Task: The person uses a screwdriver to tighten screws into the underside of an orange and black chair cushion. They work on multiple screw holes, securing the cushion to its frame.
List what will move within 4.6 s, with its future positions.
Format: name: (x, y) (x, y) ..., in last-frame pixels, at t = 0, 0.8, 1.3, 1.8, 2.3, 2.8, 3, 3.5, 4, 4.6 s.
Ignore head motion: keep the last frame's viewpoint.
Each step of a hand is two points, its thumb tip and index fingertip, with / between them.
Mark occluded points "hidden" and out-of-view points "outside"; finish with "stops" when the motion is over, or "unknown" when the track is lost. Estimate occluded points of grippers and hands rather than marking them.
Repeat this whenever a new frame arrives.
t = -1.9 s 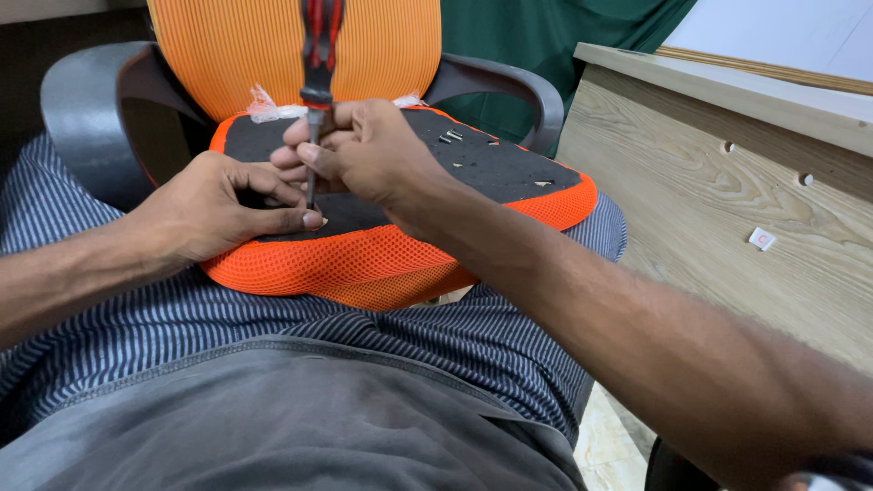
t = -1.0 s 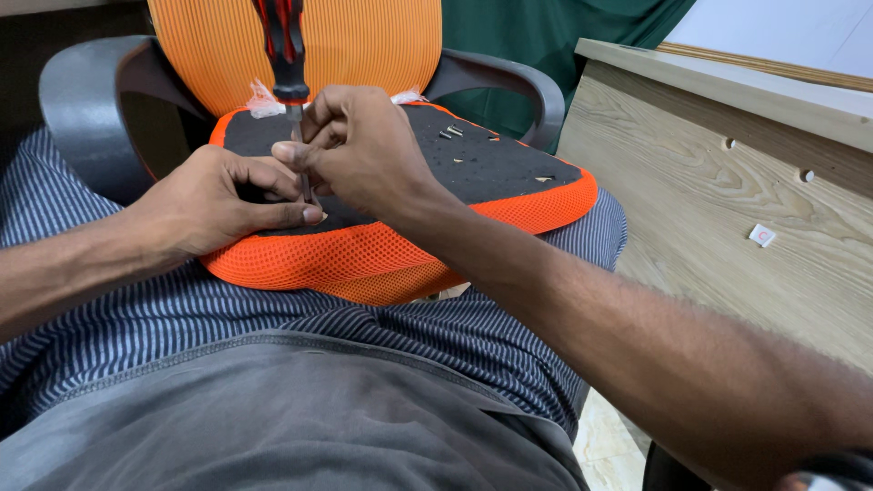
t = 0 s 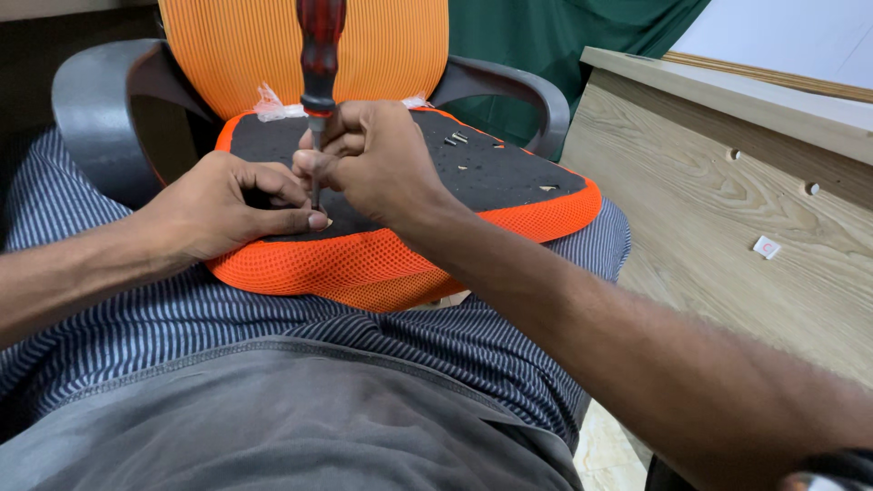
red and black screwdriver: (318, 79) (340, 79) (320, 79) (341, 79) (316, 79) (338, 80) (345, 80) (311, 79) stops
right hand: (302, 156)/(306, 147) (312, 141)/(324, 147) (307, 143)/(318, 133) (312, 155)/(327, 150) (305, 144)/(310, 138) (314, 134)/(310, 131) (315, 146)/(328, 141) (296, 145)/(311, 138) (312, 146)/(306, 132) (326, 79)/(303, 95)

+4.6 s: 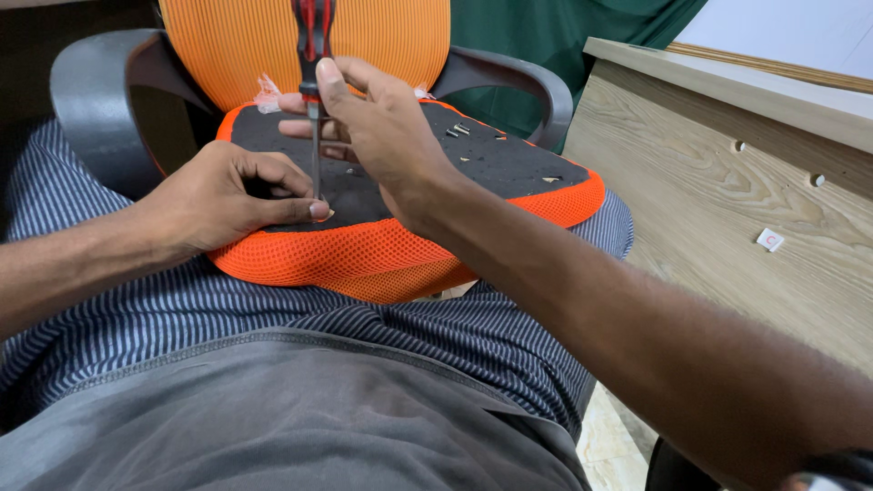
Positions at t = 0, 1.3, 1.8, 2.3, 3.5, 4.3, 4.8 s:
red and black screwdriver: (312, 74) (316, 73) (328, 72) (317, 72) (322, 76) (305, 75) (468, 114)
left hand: (321, 212)/(317, 216) (321, 200)/(323, 198) (320, 203)/(328, 196) (314, 203)/(328, 195) (311, 185)/(327, 182) (307, 199)/(325, 197) (316, 197)/(337, 193)
right hand: (326, 74)/(303, 91) (291, 71)/(296, 77) (288, 90)/(316, 91) (314, 87)/(297, 75) (285, 92)/(306, 95) (281, 103)/(299, 104) (452, 96)/(448, 114)

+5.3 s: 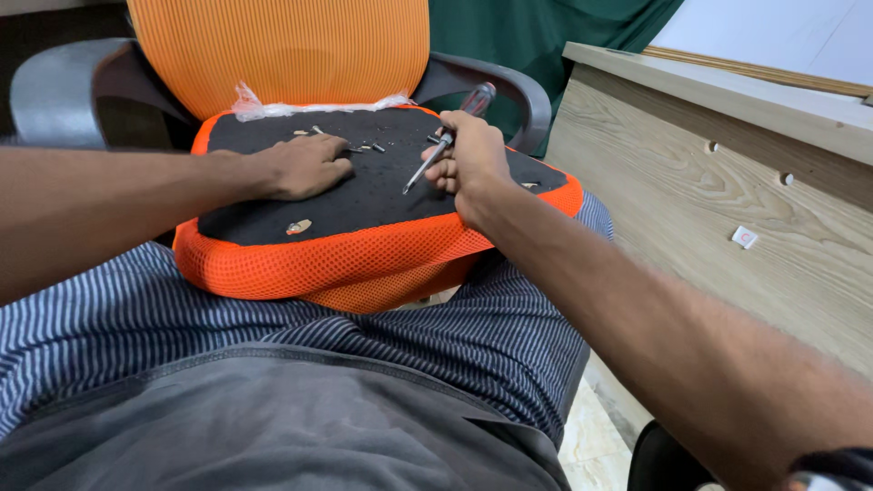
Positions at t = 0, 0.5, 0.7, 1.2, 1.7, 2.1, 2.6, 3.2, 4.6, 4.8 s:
red and black screwdriver: (454, 130) (476, 131) (513, 144) (538, 148) (595, 148) (599, 123) (460, 163) (460, 158) (296, 79) (307, 67)
orange and black seat cushion: (378, 195) (378, 195) (378, 195) (371, 193) (367, 228) (371, 248) stops
small dark screw: (357, 150) (357, 150) (357, 150) (357, 150) (357, 150) (357, 150) (355, 156) (353, 163) (191, 181) (182, 180)
left hand: (344, 167)/(338, 148) (303, 165)/(285, 162) (273, 166)/(238, 155) (269, 171)/(241, 180) (246, 193)/(204, 217) (271, 206)/(192, 186) (387, 184)/(383, 169) (346, 172)/(343, 172) (205, 204)/(206, 186) (199, 200)/(197, 186)
right hand: (449, 113)/(443, 134) (460, 107)/(463, 132) (496, 132)/(507, 157) (516, 144)/(525, 158) (565, 144)/(584, 168) (570, 118)/(585, 144) (452, 174)/(473, 161) (451, 173)/(473, 165) (281, 127)/(293, 156) (278, 93)/(285, 127)

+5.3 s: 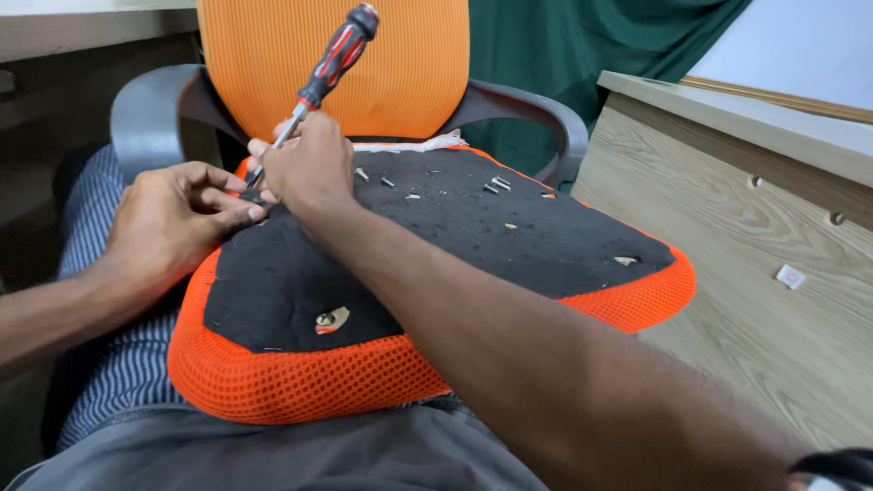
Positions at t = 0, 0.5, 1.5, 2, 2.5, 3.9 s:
red and black screwdriver: (311, 95) (297, 94) (292, 100) (278, 97) (268, 95) (271, 94)
left hand: (256, 216)/(239, 198) (254, 212)/(238, 200) (260, 217)/(259, 206) (262, 215)/(254, 203) stops
right hand: (267, 147)/(278, 141) (257, 160)/(281, 144) (254, 164)/(285, 158) (265, 154)/(264, 149) (247, 158)/(277, 159) (258, 159)/(270, 156)

